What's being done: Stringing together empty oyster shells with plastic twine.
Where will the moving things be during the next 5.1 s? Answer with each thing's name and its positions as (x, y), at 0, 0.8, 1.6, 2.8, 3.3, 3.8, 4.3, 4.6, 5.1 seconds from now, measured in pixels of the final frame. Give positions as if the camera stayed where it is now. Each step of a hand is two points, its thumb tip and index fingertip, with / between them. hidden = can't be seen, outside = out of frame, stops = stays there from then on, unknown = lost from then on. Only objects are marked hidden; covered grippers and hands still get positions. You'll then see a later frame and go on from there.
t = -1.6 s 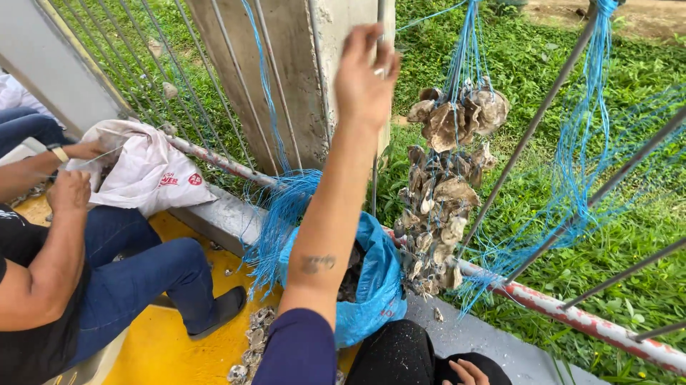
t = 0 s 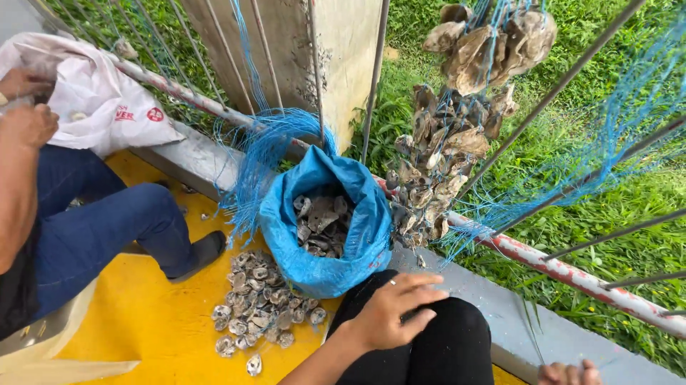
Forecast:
small oyster shell: hidden hidden hidden hidden hidden (335, 194) (333, 152) (364, 152) (383, 160)
strand of blue plastic twine: (533, 334) (466, 326) (480, 317) (482, 310) (478, 309) (472, 305) (506, 267) (507, 250) (455, 211)
left hand: (431, 314)/(441, 297) (360, 258)/(362, 249) (331, 217)/(336, 211) (332, 250)/(333, 246) (330, 250)/(333, 248) (329, 193)/(332, 186) (313, 151)/(325, 142) (341, 154)/(355, 137) (363, 161)/(389, 160)
right hand: (570, 366)/(567, 368) (516, 345)/(510, 342) (537, 330)/(531, 325) (540, 320)/(533, 316) (535, 320)/(528, 315) (540, 313)/(531, 309) (569, 285)/(558, 290) (543, 266)/(539, 265) (482, 216)/(481, 208)

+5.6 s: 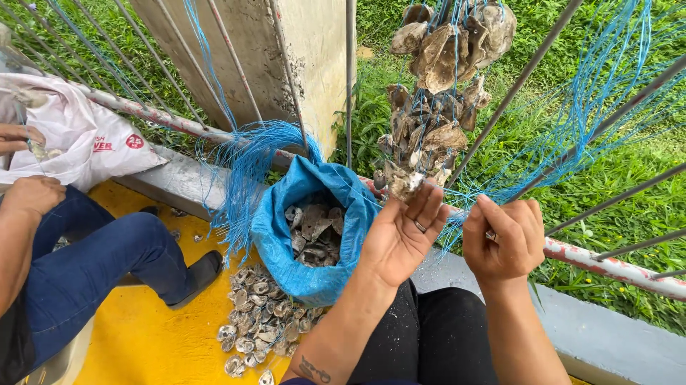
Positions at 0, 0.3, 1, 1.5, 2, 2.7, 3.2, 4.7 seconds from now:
small oyster shell: (403, 183) (412, 184) (419, 183) (445, 203) (478, 221) (462, 226) (459, 236) (395, 207)
strand of blue plastic twine: (456, 201) (449, 195) (445, 204) (464, 207) (391, 213) (413, 208) (430, 212) (538, 321)
left hand: (396, 190)/(423, 184) (400, 190)/(427, 184) (399, 185)/(428, 179) (426, 204)/(432, 181) (459, 228)/(462, 202) (465, 241)/(464, 210) (472, 256)/(470, 224) (398, 221)/(394, 193)
right hand: (480, 200)/(483, 199) (475, 203)/(478, 202) (465, 216)/(465, 214) (468, 222)/(470, 213) (479, 230)/(472, 199) (465, 228)/(462, 224) (470, 229)/(462, 223) unknown

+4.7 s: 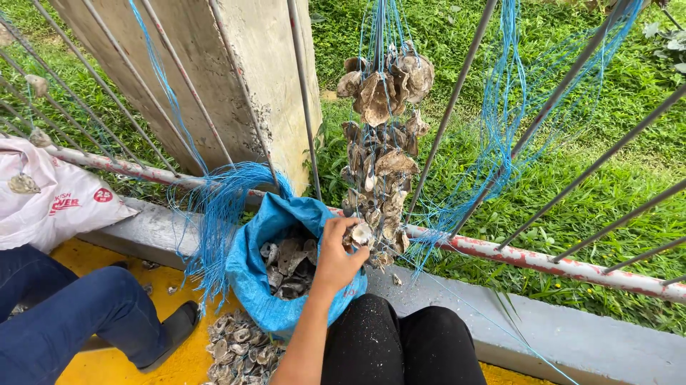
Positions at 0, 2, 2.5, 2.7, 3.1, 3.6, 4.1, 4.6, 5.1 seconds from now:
small oyster shell: (359, 234) (350, 91) (348, 81) (350, 83) (349, 80) (346, 76) (354, 75) stops
strand of blue plastic twine: (498, 326) (533, 269) (535, 256) (535, 271) (450, 202) (365, 102) (361, 62) (357, 35) (367, 75)
left hand: (363, 247)/(357, 222) (354, 96)/(347, 90) (346, 82)/(348, 70) (347, 81)/(348, 74) (346, 77)/(348, 72) (348, 80)/(347, 68) (357, 74)/(360, 65) (353, 76)/(356, 65) (352, 79)/(351, 70)

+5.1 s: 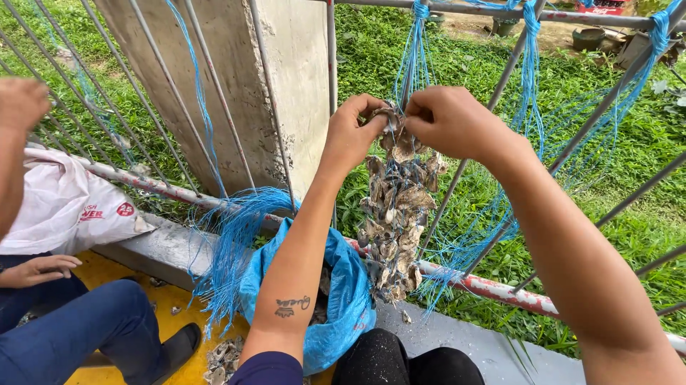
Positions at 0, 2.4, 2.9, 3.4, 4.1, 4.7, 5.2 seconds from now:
small oyster shell: (388, 119) (395, 125) (395, 131) (385, 126) (374, 121) (456, 126) (458, 117)
strand of blue plastic twine: (400, 115) (386, 256) (389, 263) (404, 285) (483, 307) (513, 351) (546, 264)
left hand: (386, 118)/(385, 110) (398, 121)/(397, 122) (398, 128)/(398, 128) (379, 127)/(375, 115) (300, 247)/(289, 235) (325, 284)/(321, 277) (339, 325)/(344, 309)

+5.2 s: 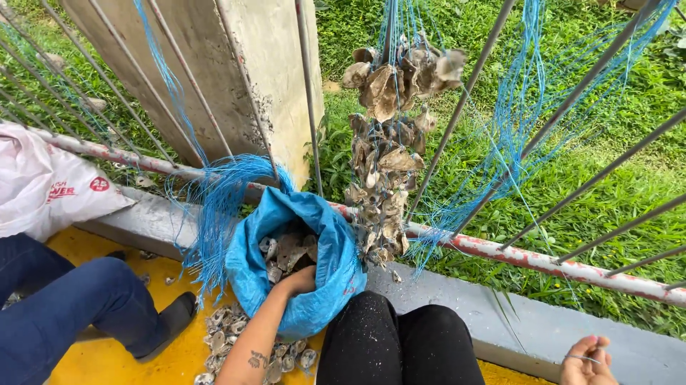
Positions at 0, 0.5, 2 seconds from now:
small oyster shell: (450, 67) (436, 76) (436, 76)
strand of blue plastic twine: (536, 219) (499, 201) (499, 203)
left hand: (332, 287)/(336, 272) (334, 297)/(339, 271) (323, 291)/(322, 279)
right hand: (603, 353)/(609, 354) (590, 345)/(586, 332) (646, 327)/(617, 319)

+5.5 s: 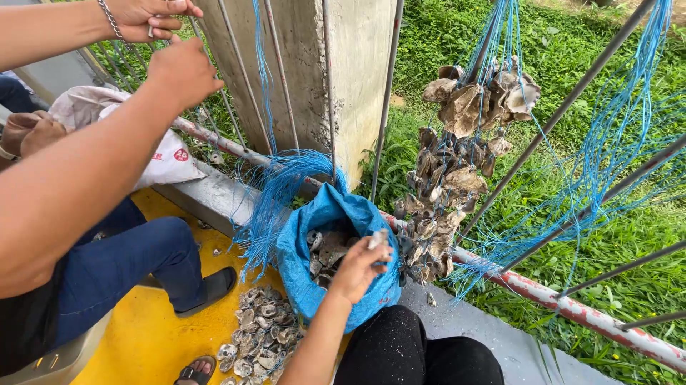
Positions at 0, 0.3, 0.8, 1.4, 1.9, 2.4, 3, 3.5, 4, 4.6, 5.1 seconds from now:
small oyster shell: (378, 242) (463, 294) (490, 309) (439, 241) (486, 192) (482, 184) (502, 179) (502, 189) (516, 213) (511, 210) (541, 213)
strand of blue plastic twine: (568, 219) (476, 352) (465, 357) (564, 263) (592, 239) (641, 243) (583, 239) (611, 217) (572, 200) (557, 205) (576, 218)
left hand: (382, 246)/(385, 239) (461, 283)/(469, 286) (491, 296)/(504, 306) (437, 238)/(443, 236) (482, 194)/(481, 179) (476, 191)/(475, 168) (474, 178)/(490, 171) (498, 180)/(502, 160) (519, 209)/(522, 182) (518, 203)/(522, 179) (536, 209)/(545, 199)
right hand: (672, 355)/(664, 337) (552, 356)/(543, 346) (520, 358)/(508, 348) (594, 340)/(595, 313) outside outside outside (671, 209)/outside (605, 203)/(642, 210) (578, 208)/(601, 218) (560, 223)/(579, 210)

